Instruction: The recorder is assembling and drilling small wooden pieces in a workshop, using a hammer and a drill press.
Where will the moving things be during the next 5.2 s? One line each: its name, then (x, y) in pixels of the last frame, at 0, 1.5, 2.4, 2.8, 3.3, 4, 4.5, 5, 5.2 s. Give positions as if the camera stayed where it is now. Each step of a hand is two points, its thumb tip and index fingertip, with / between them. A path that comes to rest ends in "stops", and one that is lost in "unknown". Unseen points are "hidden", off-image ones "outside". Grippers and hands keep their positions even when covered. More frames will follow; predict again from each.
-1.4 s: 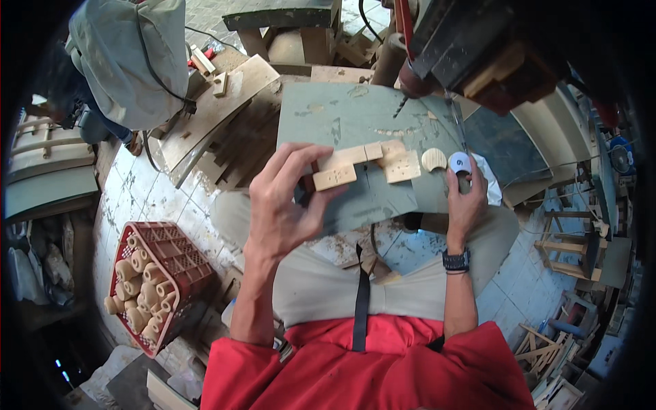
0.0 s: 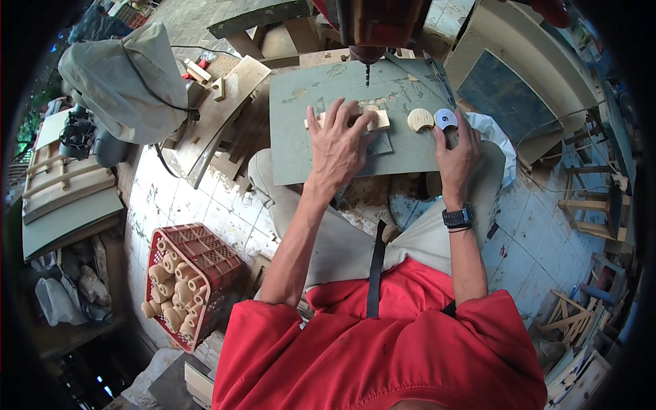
plain wooden crescent piece: (419, 119) (419, 119) (419, 119) (419, 119) (420, 102) (410, 122) stops
crescent piece with white number 6 label: (445, 118) (443, 117) (443, 117) hidden hidden (443, 118) (436, 103) (446, 96) (416, 116)
left hand: (369, 136)/(370, 113) (352, 117)/(348, 99) (352, 118)/(349, 106) (343, 122)/(347, 103) (369, 148)/(365, 124) (370, 152)/(357, 127) (336, 135)/(322, 111) (327, 132)/(325, 117) (329, 132)/(328, 116)
right hand: (437, 129)/(457, 111) (437, 128)/(456, 111) (438, 133)/(456, 114) (425, 129)/(425, 101) (420, 120)/(428, 94) (446, 123)/(447, 101) (442, 114)/(447, 98) (454, 103)/(461, 89) (426, 113)/(425, 95)

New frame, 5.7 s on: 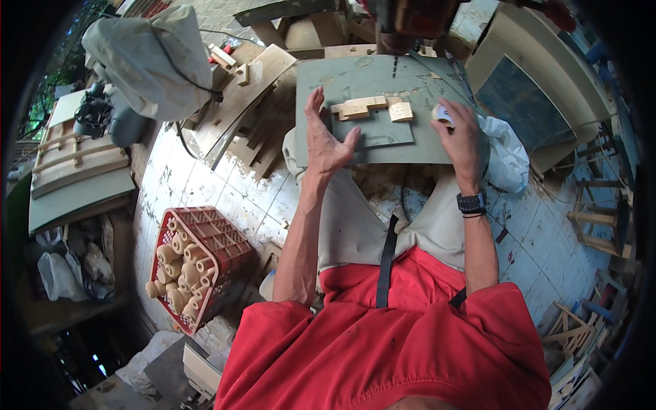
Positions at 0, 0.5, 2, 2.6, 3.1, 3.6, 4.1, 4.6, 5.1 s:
green board jig with wooden blocks: (372, 121) (372, 121) (567, 230) (626, 285) hidden hidden hidden hidden hidden
crescent piece with white number 6 label: (444, 114) (451, 113) (526, 113) hidden hidden hidden hidden hidden hidden
left hand: (357, 128)/(321, 89) (349, 157)/(322, 139) (565, 189)/(551, 189) (633, 259)/(630, 259) unknown
right hand: (434, 122)/(440, 98) (450, 123)/(461, 104) (590, 258)/(587, 242) unknown

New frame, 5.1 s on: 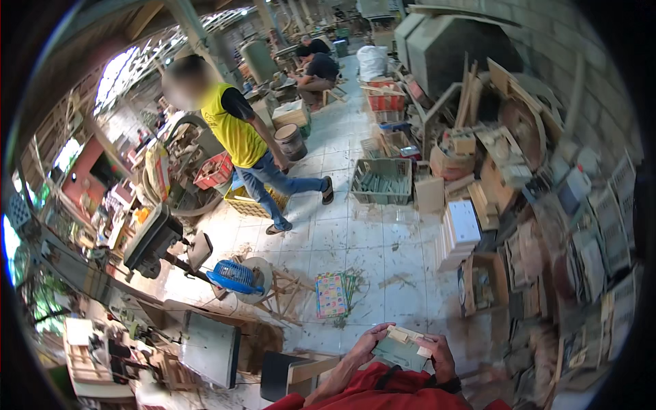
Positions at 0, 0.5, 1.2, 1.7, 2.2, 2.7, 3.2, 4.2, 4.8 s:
green board jig with wooden blocks: (402, 348) (398, 254) (317, 137) (305, 109) (315, 85) (330, 66) (338, 56) (348, 46) (353, 39)
left hand: (387, 330)/(394, 324) (378, 245)/(384, 240) (306, 137)/(301, 135) (300, 106)/(301, 102) (308, 86)/(310, 88) (330, 66)/(332, 67) (334, 58)/(336, 59) (343, 48)/(344, 50) (349, 40)/(349, 41)
right hand: (421, 350)/(420, 339) (416, 243)/(410, 240) (327, 131)/(327, 129) (312, 108)/(314, 107) (316, 80)/(316, 83) (332, 61)/(334, 63) (339, 52)/(339, 54) (348, 44)/(348, 46) (354, 38)/(355, 40)

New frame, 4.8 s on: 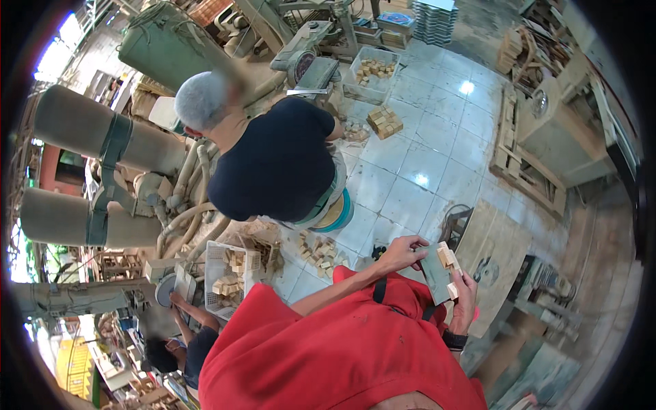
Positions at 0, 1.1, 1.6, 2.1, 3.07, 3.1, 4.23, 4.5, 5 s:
green board jig with wooden blocks: (439, 273) (458, 73) (419, 46) (403, 51) (381, 259) (374, 273) outside outside outside
left hand: (424, 251)/(426, 243) (441, 68)/(438, 69) (405, 54)/(401, 58) (397, 67)/(392, 71) (388, 282)/(379, 283) (382, 294)/(374, 295) outside outside outside
right hand: (455, 269)/(452, 263) (463, 66)/(459, 70) (414, 36)/(412, 41) (391, 37)/(394, 46) (362, 264)/(367, 263) (356, 276)/(360, 275) (232, 407)/(224, 401) (215, 388)/(203, 382) (214, 388)/(207, 380)

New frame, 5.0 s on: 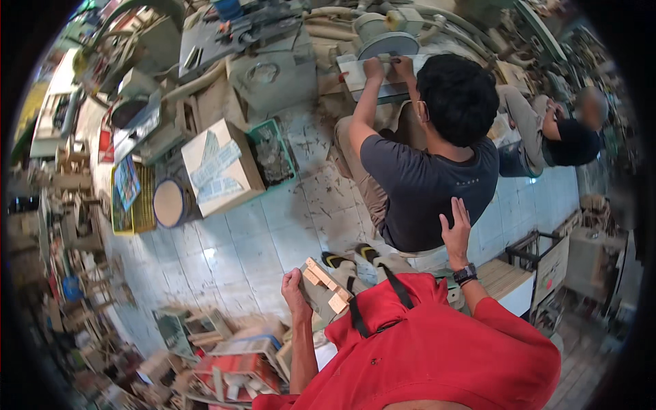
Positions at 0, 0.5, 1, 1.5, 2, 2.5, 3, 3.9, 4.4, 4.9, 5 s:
green board jig with wooden blocks: (324, 291) (289, 241) (263, 200) (271, 185) (371, 77) (383, 75) (384, 72) (380, 71) (369, 72) (375, 72) (380, 72)
left hand: (295, 269)/(298, 272) (267, 211)/(269, 214) (256, 169)/(256, 174) (266, 152)/(266, 158) (366, 72)/(370, 75) (377, 72)/(379, 74) (377, 69)/(378, 71) (373, 68)/(373, 70) (364, 69)/(366, 71) (368, 69)/(369, 71) (373, 69)/(375, 70)
right hand: (440, 216)/(450, 198) (347, 198)/(352, 178) (342, 185)/(351, 168) (308, 165)/(311, 163) (379, 78)/(385, 75) (391, 72)/(392, 73) (391, 69)/(391, 69) (388, 68)/(389, 69) (380, 70)/(381, 70) (384, 69)/(384, 70) (388, 69)/(388, 69)

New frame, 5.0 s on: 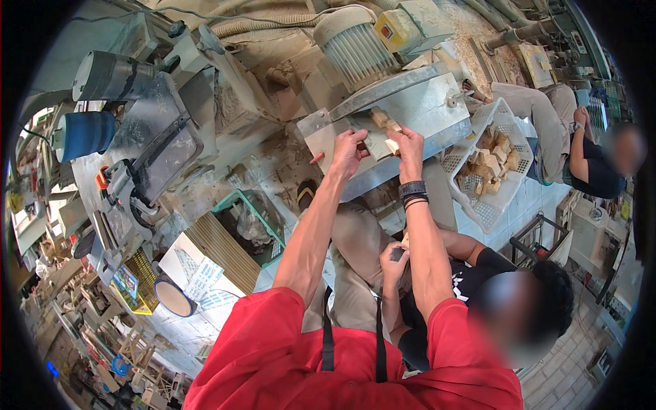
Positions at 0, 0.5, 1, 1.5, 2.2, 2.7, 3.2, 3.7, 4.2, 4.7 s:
green board jig with wooden blocks: (376, 134) (365, 135) (378, 142) (369, 141) (371, 140) (366, 139) (373, 133) (337, 261) (269, 369) outside
left hand: (365, 131)/(367, 130) (356, 134)/(358, 133) (364, 135)/(368, 136) (360, 127)/(362, 132) (365, 144)/(365, 142) (369, 149)/(362, 144) (373, 138)/(367, 131) (312, 270)/(303, 244) (256, 369)/(249, 363) outside
right hand: (390, 133)/(389, 124) (382, 132)/(379, 125) (389, 141)/(394, 133) (375, 147)/(378, 141) (386, 142)/(390, 130) (380, 134)/(376, 121) (389, 128)/(385, 119) (346, 257)/(336, 237) (265, 372)/(256, 358) (199, 405)/(194, 402)

